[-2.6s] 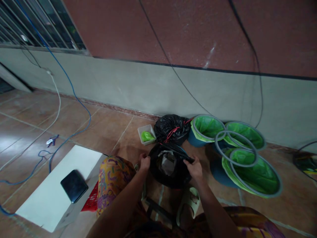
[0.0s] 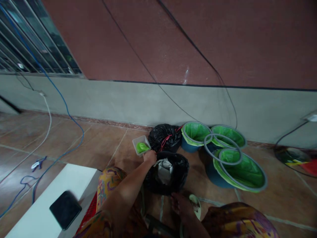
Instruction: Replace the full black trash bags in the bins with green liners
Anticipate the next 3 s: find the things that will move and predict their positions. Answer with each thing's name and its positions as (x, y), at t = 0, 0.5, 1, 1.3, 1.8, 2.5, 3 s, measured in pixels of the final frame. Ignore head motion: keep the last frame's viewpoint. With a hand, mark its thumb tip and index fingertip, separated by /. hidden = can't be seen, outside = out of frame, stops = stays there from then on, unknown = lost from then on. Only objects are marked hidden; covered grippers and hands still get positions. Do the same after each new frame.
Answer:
left hand: (156, 155)/(156, 155) (160, 152)/(161, 154) (166, 155)/(166, 158) (168, 158)/(169, 162) (167, 162)/(169, 151) (172, 160)/(166, 167) (171, 155)/(170, 162)
right hand: (173, 193)/(173, 197) (173, 185)/(172, 188) (172, 165)/(170, 169) (173, 160)/(171, 164) (176, 159)/(174, 153) (173, 163)/(168, 158) (177, 163)/(176, 164)

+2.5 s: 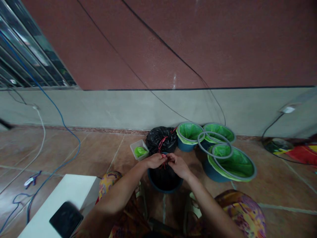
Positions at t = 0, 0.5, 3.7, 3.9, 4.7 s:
right hand: (170, 162)/(164, 157) (173, 161)/(172, 163) (188, 168)/(186, 170) (183, 161)/(181, 163) (165, 158)/(163, 162)

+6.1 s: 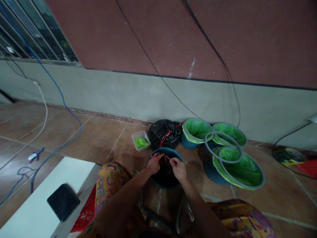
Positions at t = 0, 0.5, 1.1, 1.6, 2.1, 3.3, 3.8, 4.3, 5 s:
left hand: (158, 164)/(164, 155) (161, 164)/(163, 165) (160, 161)/(161, 162) (158, 163)/(159, 163) (161, 175)/(160, 179) (165, 168)/(166, 171) (164, 163)/(163, 167) (163, 168)/(160, 166) (160, 167)/(162, 169)
right hand: (171, 161)/(169, 162) (181, 152)/(177, 155) (167, 168)/(168, 164) (170, 168)/(169, 168) (171, 157)/(172, 157) (167, 169)/(161, 162) (167, 165)/(165, 167) (165, 169)/(163, 171) (167, 167)/(164, 165)

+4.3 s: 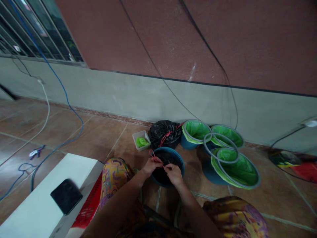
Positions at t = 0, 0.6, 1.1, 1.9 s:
right hand: (165, 167)/(163, 169) (167, 165)/(164, 163) unknown

